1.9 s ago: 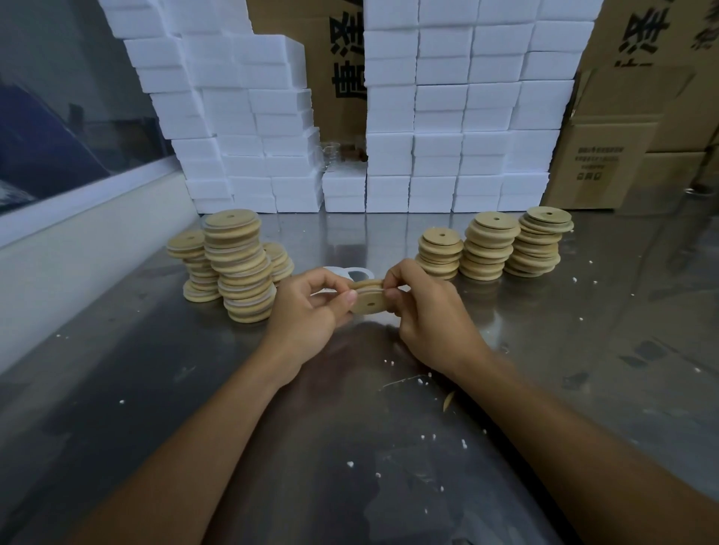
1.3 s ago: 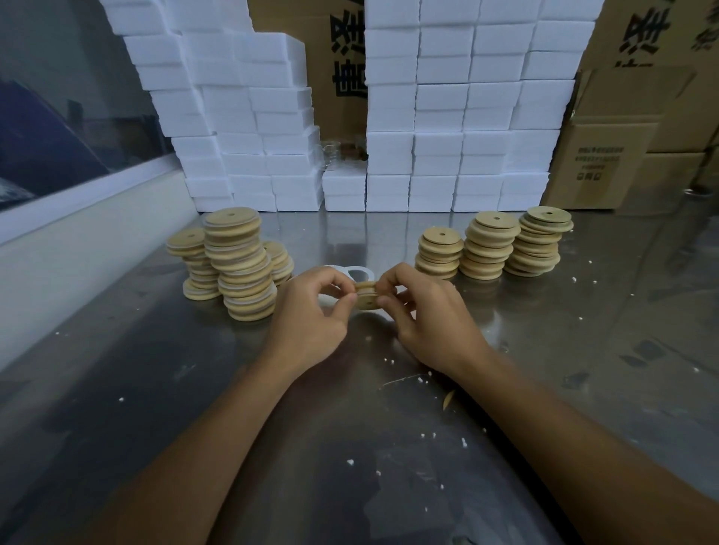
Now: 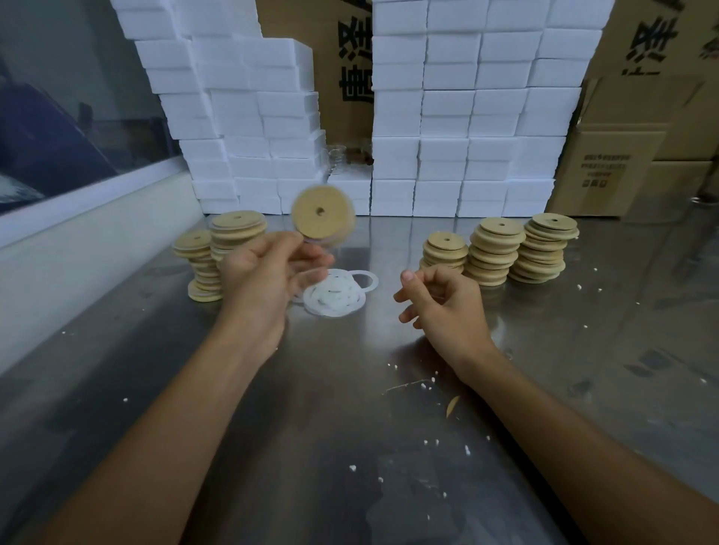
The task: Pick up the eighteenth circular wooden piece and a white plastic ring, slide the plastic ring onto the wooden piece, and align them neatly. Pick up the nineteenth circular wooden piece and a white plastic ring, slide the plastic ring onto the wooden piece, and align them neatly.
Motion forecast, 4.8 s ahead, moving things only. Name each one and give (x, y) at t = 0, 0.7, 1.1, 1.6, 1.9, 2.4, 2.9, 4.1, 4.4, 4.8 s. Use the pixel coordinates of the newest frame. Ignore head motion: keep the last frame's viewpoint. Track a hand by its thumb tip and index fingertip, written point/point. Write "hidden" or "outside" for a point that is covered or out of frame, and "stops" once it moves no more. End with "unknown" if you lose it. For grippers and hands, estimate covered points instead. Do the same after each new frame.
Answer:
round wooden lid with white ring: (322, 215) (235, 209) stops
round wooden lid: (446, 243) (446, 243) (446, 243) (446, 243) (446, 243) (432, 247) (409, 268) (369, 303) stops
white plastic ring: hidden hidden hidden hidden (345, 308) (347, 311) (351, 310) (375, 300) (372, 306) (370, 307)
left hand: (300, 235)/(308, 242) (224, 222)/(232, 224) (303, 255)/(306, 259) (341, 307)/(344, 300) (353, 312)/(345, 300) (366, 318)/(345, 314) (354, 315)/(348, 323) (357, 286)/(361, 293) (354, 294)/(360, 299) (351, 291)/(357, 294)
right hand: (407, 272)/(405, 290) (398, 276)/(398, 294) (401, 277)/(402, 294) (414, 276)/(429, 236) (414, 269)/(439, 223) (439, 268)/(435, 245) (411, 279)/(409, 261) (389, 277)/(390, 286) (385, 285)/(389, 290) (386, 288)/(391, 297)

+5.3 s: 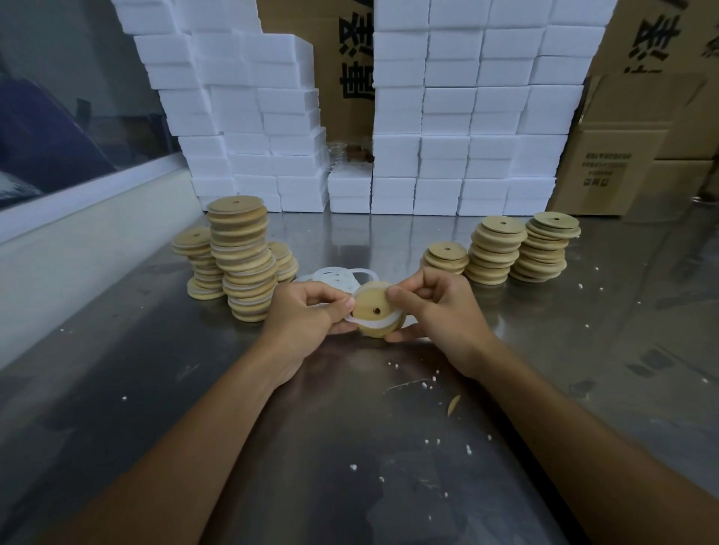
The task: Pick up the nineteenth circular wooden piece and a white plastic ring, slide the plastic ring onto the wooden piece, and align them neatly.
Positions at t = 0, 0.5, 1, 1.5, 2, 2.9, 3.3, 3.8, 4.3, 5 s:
left hand: (354, 303)/(357, 305) (354, 309)/(354, 306) (360, 300)/(362, 299) (350, 300)/(349, 301) (349, 301)/(347, 302) (355, 298)/(357, 298) (349, 299)/(347, 298) (345, 297)/(342, 297) (356, 299)/(358, 295) (350, 299)/(344, 297)

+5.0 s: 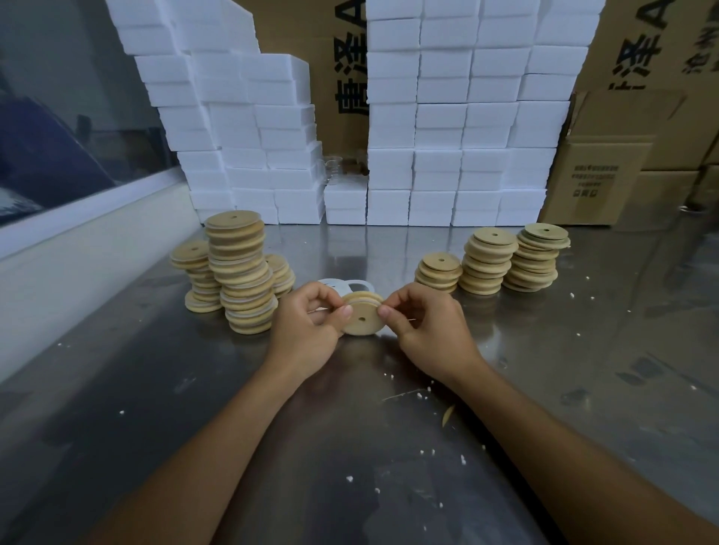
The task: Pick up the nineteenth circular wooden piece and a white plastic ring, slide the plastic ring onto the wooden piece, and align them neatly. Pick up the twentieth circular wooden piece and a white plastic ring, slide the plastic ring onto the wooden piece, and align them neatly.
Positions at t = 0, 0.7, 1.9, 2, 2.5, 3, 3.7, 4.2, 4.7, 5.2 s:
round wooden lid: (362, 314) (360, 333) (252, 351) (247, 354) stops
white plastic ring: (362, 312) (360, 343) (252, 359) (246, 361) stops
round wooden lid: (440, 264) (440, 264) (440, 264) (440, 264) (432, 264) (426, 276) (420, 296) (385, 297) (376, 312) (376, 312)
white plastic ring: hidden hidden hidden hidden hidden hidden (360, 309) (371, 306) stops
left hand: (346, 310)/(340, 309) (389, 344)/(376, 311) (325, 324)/(324, 335) (320, 324)/(318, 335) (319, 318)/(319, 318) (327, 317)/(333, 307) (347, 301)/(356, 314) (351, 299)/(362, 308) (358, 298)/(362, 305) (352, 298)/(357, 305)
right hand: (381, 311)/(386, 314) (380, 314)/(381, 319) (406, 293)/(404, 293) (421, 283)/(421, 272) (416, 281)/(433, 241) (422, 289)/(426, 263) (406, 287)/(421, 272) (400, 282)/(376, 287) (390, 286)/(386, 303) (391, 287)/(391, 296)

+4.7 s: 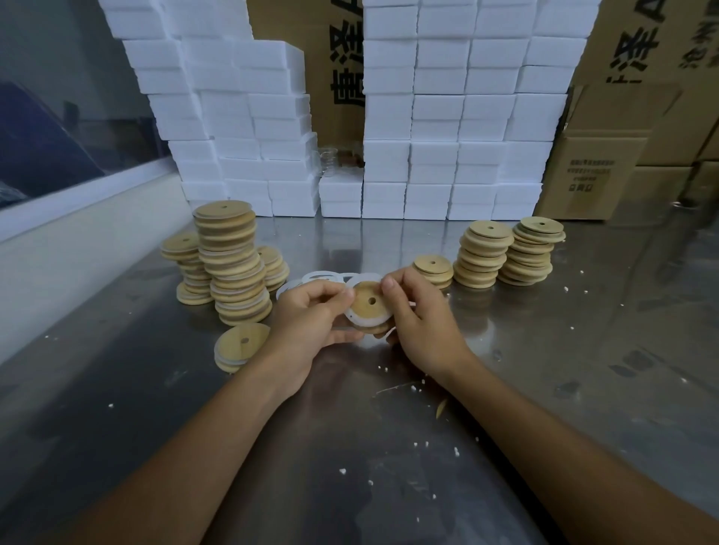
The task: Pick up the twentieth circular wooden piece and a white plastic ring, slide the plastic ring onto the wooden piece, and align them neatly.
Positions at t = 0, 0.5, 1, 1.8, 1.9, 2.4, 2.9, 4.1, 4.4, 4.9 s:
round wooden lid: (371, 305) (371, 304) (367, 309) (368, 307) (366, 307) (360, 310) (355, 309) (363, 295) (357, 294) (364, 295)
white plastic ring: (370, 300) (370, 298) (365, 306) (365, 309) (366, 311) (359, 315) (355, 315) (364, 305) (358, 301) (364, 301)
left hand: (352, 291)/(356, 298) (346, 291)/(351, 297) (342, 299)/(347, 306) (343, 309)/(342, 312) (347, 305)/(346, 303) (348, 301)/(346, 300) (340, 301)/(335, 303) (344, 295)/(343, 296) (336, 292)/(334, 290) (356, 297)/(338, 293)
right hand: (385, 278)/(381, 296) (386, 279)/(386, 288) (384, 289)/(387, 298) (389, 298)/(391, 300) (386, 299)/(385, 301) (376, 302)/(385, 307) (377, 313)/(381, 315) (388, 292)/(385, 299) (379, 292)/(376, 299) (388, 290)/(386, 292)

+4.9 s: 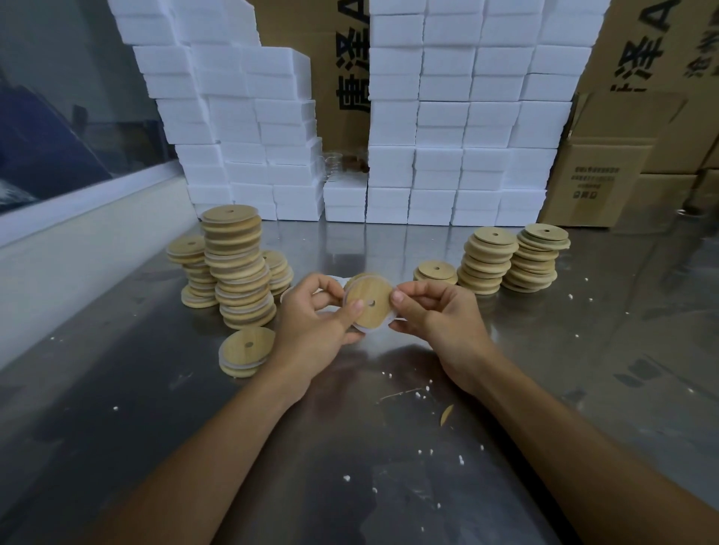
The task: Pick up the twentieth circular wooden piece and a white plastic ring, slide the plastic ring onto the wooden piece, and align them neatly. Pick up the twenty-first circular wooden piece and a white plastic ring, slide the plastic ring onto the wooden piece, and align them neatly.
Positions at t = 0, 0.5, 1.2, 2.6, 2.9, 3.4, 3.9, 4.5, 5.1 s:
round wooden lid: (368, 301) (368, 297) (374, 295) (369, 296) (369, 305) (344, 315) (297, 325) (241, 337) (241, 337)
white plastic ring: (368, 307) (369, 304) (374, 297) (369, 296) (369, 307) (344, 323) (297, 332) (241, 343) (241, 343)
left hand: (360, 303)/(343, 299) (356, 298)/(350, 292) (364, 294)/(356, 284) (347, 301)/(350, 298) (342, 287)/(343, 293) (361, 322)/(370, 293) (302, 314)/(282, 303) (326, 309)/(326, 295) (336, 316)/(343, 321)
right hand: (393, 296)/(391, 298) (394, 299)/(393, 308) (398, 290)/(396, 292) (384, 293)/(392, 293) (386, 296)/(389, 295) (358, 301)/(358, 307) (382, 293)/(383, 301) (408, 285)/(409, 296) (405, 287)/(427, 247)

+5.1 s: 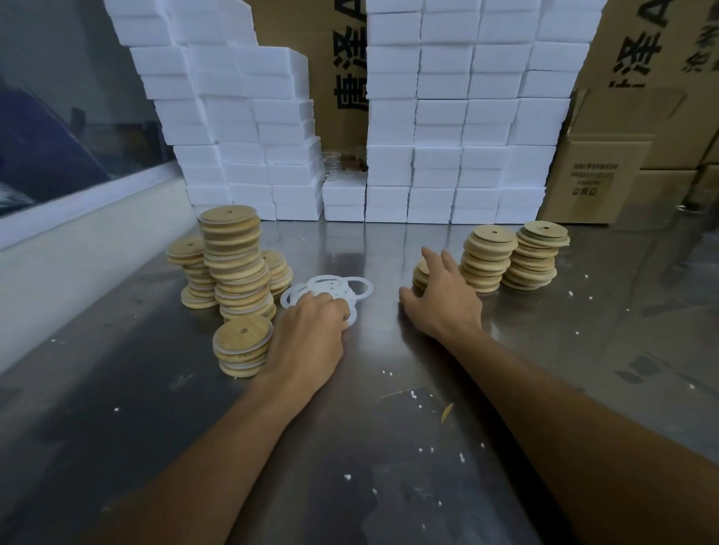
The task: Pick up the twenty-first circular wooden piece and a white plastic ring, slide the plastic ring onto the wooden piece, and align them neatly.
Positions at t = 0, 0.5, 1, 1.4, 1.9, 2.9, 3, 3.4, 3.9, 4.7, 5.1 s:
round wooden lid: (425, 271) (411, 273) (433, 278) (396, 300) (374, 317) (371, 310) (368, 311) (366, 314) (368, 312) (370, 313) (365, 306)
white plastic ring: (344, 314) (349, 319) (367, 311) (377, 298) (374, 311) (372, 304) (368, 305) (366, 309) stops
left hand: (336, 315)/(343, 321) (344, 315)/(342, 332) (347, 301)/(360, 289) (359, 291)/(366, 288) (357, 296)/(358, 299) (354, 297)/(357, 297) (351, 297)/(353, 295) (342, 297)/(347, 296) (344, 298)/(347, 295) (348, 316)/(347, 315) (354, 298)/(356, 295)
right hand: (405, 286)/(426, 245) (399, 277)/(407, 261) (409, 279)/(429, 257) (404, 290)/(407, 287) (387, 284)/(384, 297) (386, 292)/(389, 293) (384, 293)/(386, 293) (385, 296)/(385, 301) (387, 297)/(387, 302) (391, 304)/(392, 306) (382, 298)/(379, 297)

